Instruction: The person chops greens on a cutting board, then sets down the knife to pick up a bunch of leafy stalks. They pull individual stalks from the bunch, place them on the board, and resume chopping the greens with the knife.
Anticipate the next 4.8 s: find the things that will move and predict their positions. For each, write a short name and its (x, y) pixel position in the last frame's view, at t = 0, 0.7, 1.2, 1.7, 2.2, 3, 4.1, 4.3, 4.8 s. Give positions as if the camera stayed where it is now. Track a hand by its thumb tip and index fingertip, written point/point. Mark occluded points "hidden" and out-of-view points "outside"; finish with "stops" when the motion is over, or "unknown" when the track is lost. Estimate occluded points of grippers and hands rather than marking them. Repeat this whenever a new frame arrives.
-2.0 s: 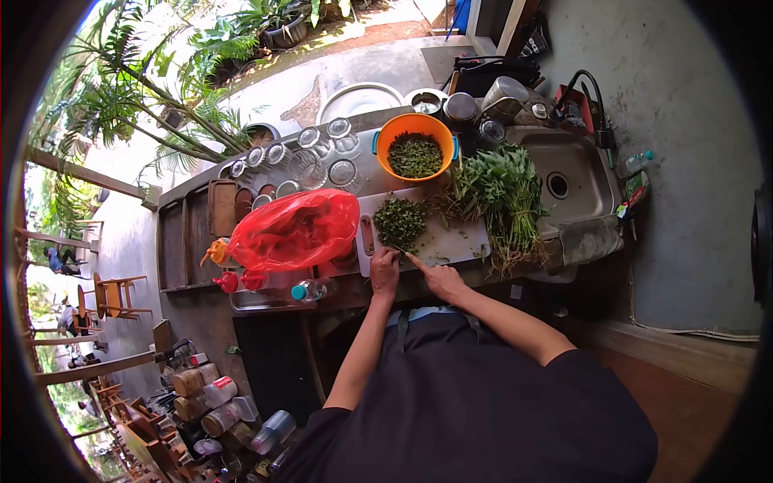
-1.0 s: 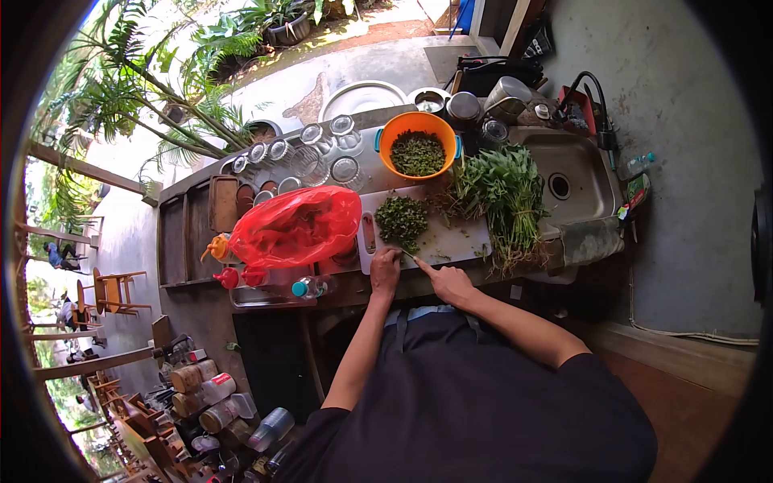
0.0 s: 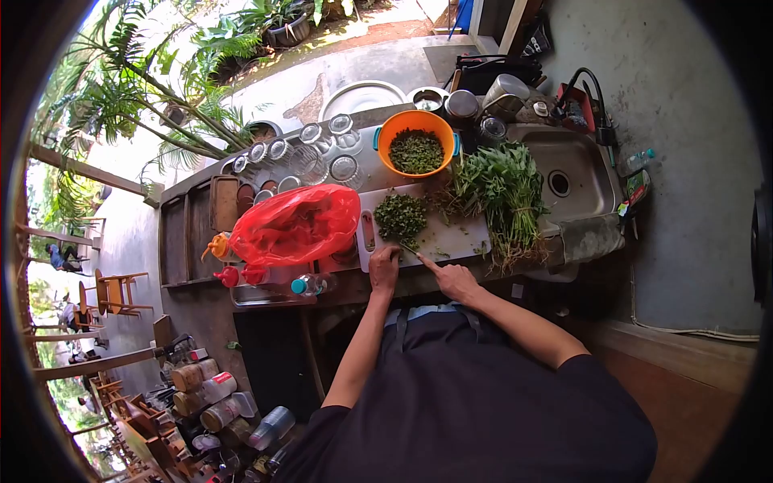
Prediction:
small kitchen knife: (413, 252) (406, 253) (406, 252) (410, 252) (409, 254) (405, 253) (402, 249) (398, 247) (411, 254)
right hand: (443, 273)/(421, 251) (434, 274)/(413, 251) (435, 271)/(412, 249) (438, 273)/(416, 250) (438, 276)/(416, 254) (434, 274)/(412, 250) (431, 270)/(408, 247) (428, 267)/(405, 243) (442, 275)/(417, 253)

